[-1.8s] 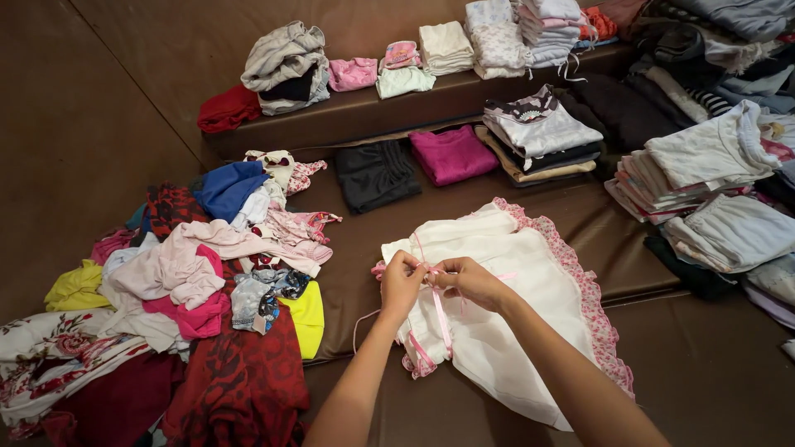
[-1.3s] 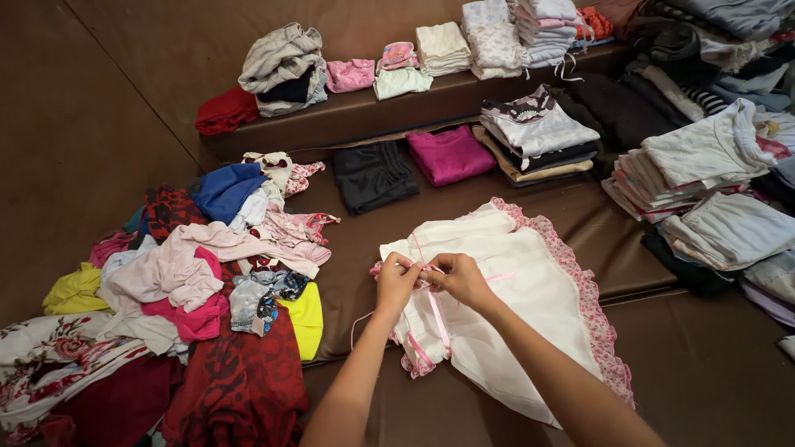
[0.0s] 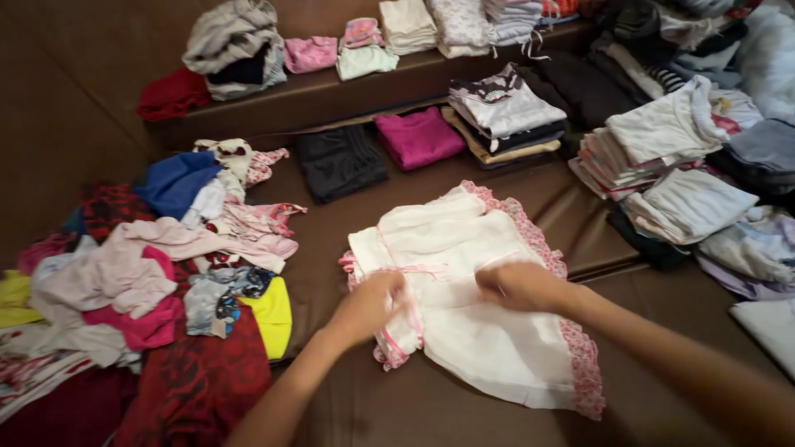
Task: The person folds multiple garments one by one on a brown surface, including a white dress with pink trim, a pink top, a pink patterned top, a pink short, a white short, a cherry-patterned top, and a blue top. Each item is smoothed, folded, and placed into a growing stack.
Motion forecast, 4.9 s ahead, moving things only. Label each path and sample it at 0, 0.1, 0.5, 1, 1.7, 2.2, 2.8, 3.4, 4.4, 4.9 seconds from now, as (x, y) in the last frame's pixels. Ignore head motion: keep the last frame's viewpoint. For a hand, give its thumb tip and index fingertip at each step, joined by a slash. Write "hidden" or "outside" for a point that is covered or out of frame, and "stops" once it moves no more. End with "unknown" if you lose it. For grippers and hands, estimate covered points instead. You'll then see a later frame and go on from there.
white dress with pink trim: (475, 302) (467, 294) (453, 274) (449, 253) (455, 254) (458, 256) (454, 260) (457, 265) (476, 282) (509, 280)
left hand: (403, 301)/(397, 293) (413, 355)/(410, 332) (408, 337)/(408, 319) (394, 277)/(383, 268) (399, 270)/(388, 255) (394, 272)/(385, 242) (382, 263)/(389, 252) (389, 288)/(388, 274) (401, 288)/(404, 267) (428, 286)/(415, 259)
right hand: (481, 296)/(487, 289) (510, 369)/(507, 333) (553, 314)/(530, 303) (495, 222)/(487, 204) (455, 204)/(448, 200) (458, 196)/(451, 188) (508, 281)/(495, 269) (499, 208)/(494, 205) (497, 282)/(476, 254) (566, 220)/(563, 191)

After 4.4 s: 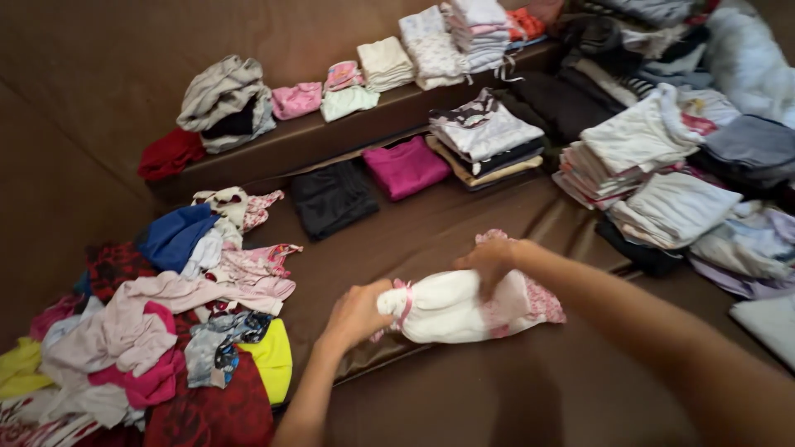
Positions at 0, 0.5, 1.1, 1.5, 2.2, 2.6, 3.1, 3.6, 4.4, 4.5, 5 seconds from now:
white dress with pink trim: (466, 304) (501, 300) (481, 300) (496, 305) (530, 303) (527, 304) (524, 311) (666, 319) outside outside outside
left hand: (391, 317)/(392, 295) (419, 312)/(405, 285) (411, 315)/(393, 284) (432, 305)/(412, 268) (532, 277)/(529, 271) (517, 301)/(521, 275) (502, 288)/(479, 273) (601, 303)/(588, 285) outside outside (768, 409)/(749, 372)
right hand: (487, 302)/(464, 275) (548, 235)/(543, 207) (507, 324)/(497, 317) (488, 290)/(482, 306) (513, 334)/(499, 320) (537, 288)/(556, 263) (533, 303)/(546, 282) (664, 298)/(646, 266) outside outside outside

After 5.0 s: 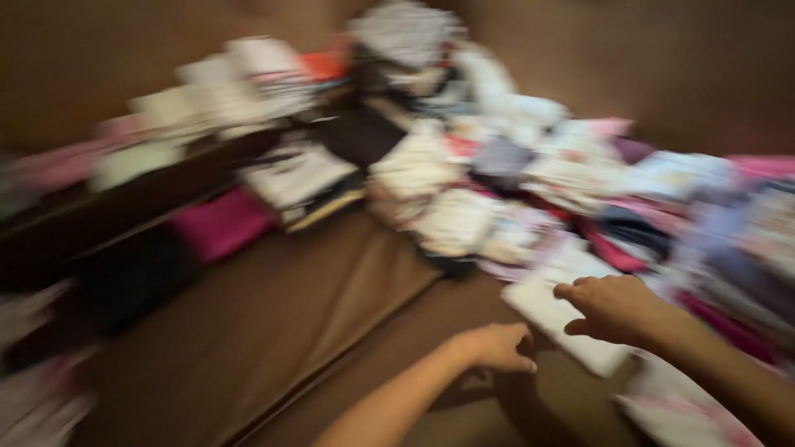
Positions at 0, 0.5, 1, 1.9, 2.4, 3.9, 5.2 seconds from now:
pale pink long-sleeved top: outside outside outside outside (135, 355) (263, 341) (160, 286)
left hand: (532, 371)/(524, 342) (181, 369)/(176, 355) outside outside (28, 334)/(6, 315) (200, 363)/(206, 350) outside
right hand: (570, 335)/(561, 297) (235, 357)/(212, 344) outside/(6, 403) outside (281, 165)/(279, 161) (244, 326)/(209, 326) (255, 153)/(256, 138)

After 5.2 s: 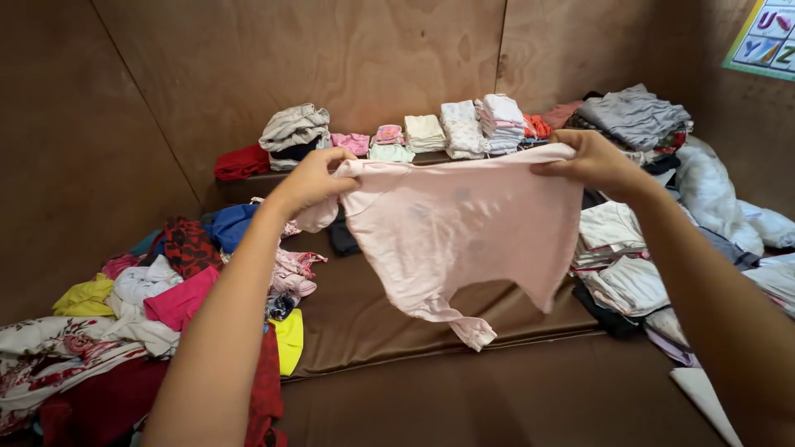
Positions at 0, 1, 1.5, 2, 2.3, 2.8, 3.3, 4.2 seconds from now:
pale pink long-sleeved top: (460, 230) (446, 282) (456, 275) (464, 324) (458, 305) (452, 298) (458, 308) (464, 246)
left hand: (359, 188)/(359, 174) (409, 359)/(436, 344) (413, 279)/(409, 267) (401, 363)/(410, 355) (401, 245)/(398, 241) (393, 295)/(386, 296) (388, 316)/(383, 313) (374, 208)/(379, 208)
right hand: (536, 171)/(537, 162) (519, 310)/(507, 299) (523, 314)/(521, 311) (553, 368)/(549, 367) (523, 280)/(526, 291) (518, 301)/(516, 303) (542, 338)/(536, 334) (561, 215)/(551, 200)

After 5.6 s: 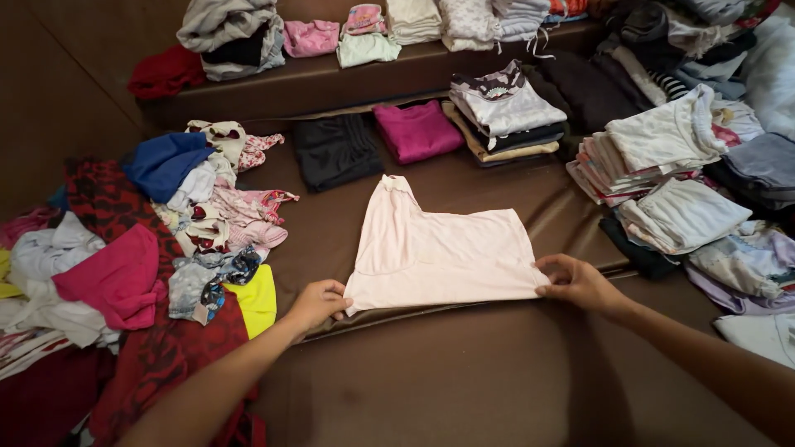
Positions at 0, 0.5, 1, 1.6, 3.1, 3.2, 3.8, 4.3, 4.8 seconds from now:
left hand: (350, 302)/(347, 298) (356, 300)/(348, 294) (361, 299)/(352, 285) (362, 305)/(357, 291) (366, 292)/(362, 288) (367, 285)/(363, 281) (364, 298)/(360, 287) (358, 263)/(352, 263) (384, 193)/(379, 188)
right hand: (539, 292)/(536, 269) (540, 265)/(545, 256) (399, 196)/(390, 188) (417, 196)/(410, 185) (495, 283)/(508, 264) (498, 282)/(513, 266) (499, 275)/(509, 266) (502, 261)/(513, 251) (501, 218)/(491, 205)

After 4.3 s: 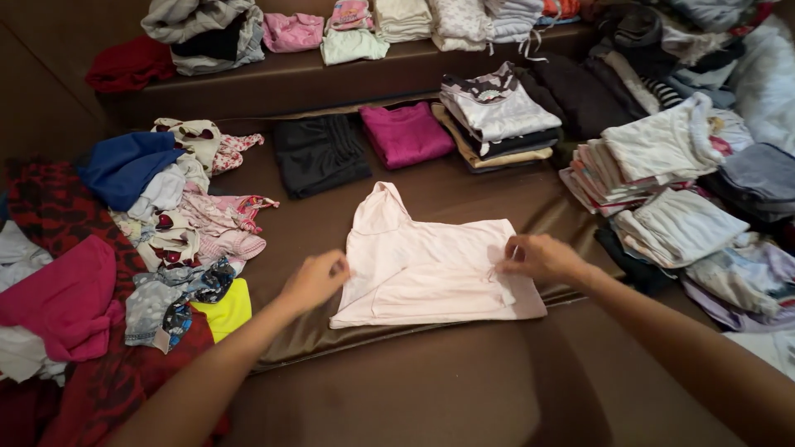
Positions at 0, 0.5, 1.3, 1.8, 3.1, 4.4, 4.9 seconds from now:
pale pink long-sleeved top: (430, 271) (445, 271) (432, 262) (436, 282) stops
left hand: (351, 271)/(345, 271) (378, 196)/(373, 190) (346, 167)/(347, 160) (340, 250)/(346, 240) (363, 255)/(354, 243) (374, 286)/(376, 286) (378, 281)/(381, 273)
right hand: (502, 269)/(514, 258) (501, 223)/(490, 209) (507, 223)/(507, 212) (528, 257)/(525, 245) (373, 372)/(350, 358) (441, 348)/(422, 309) (450, 268)/(446, 278)

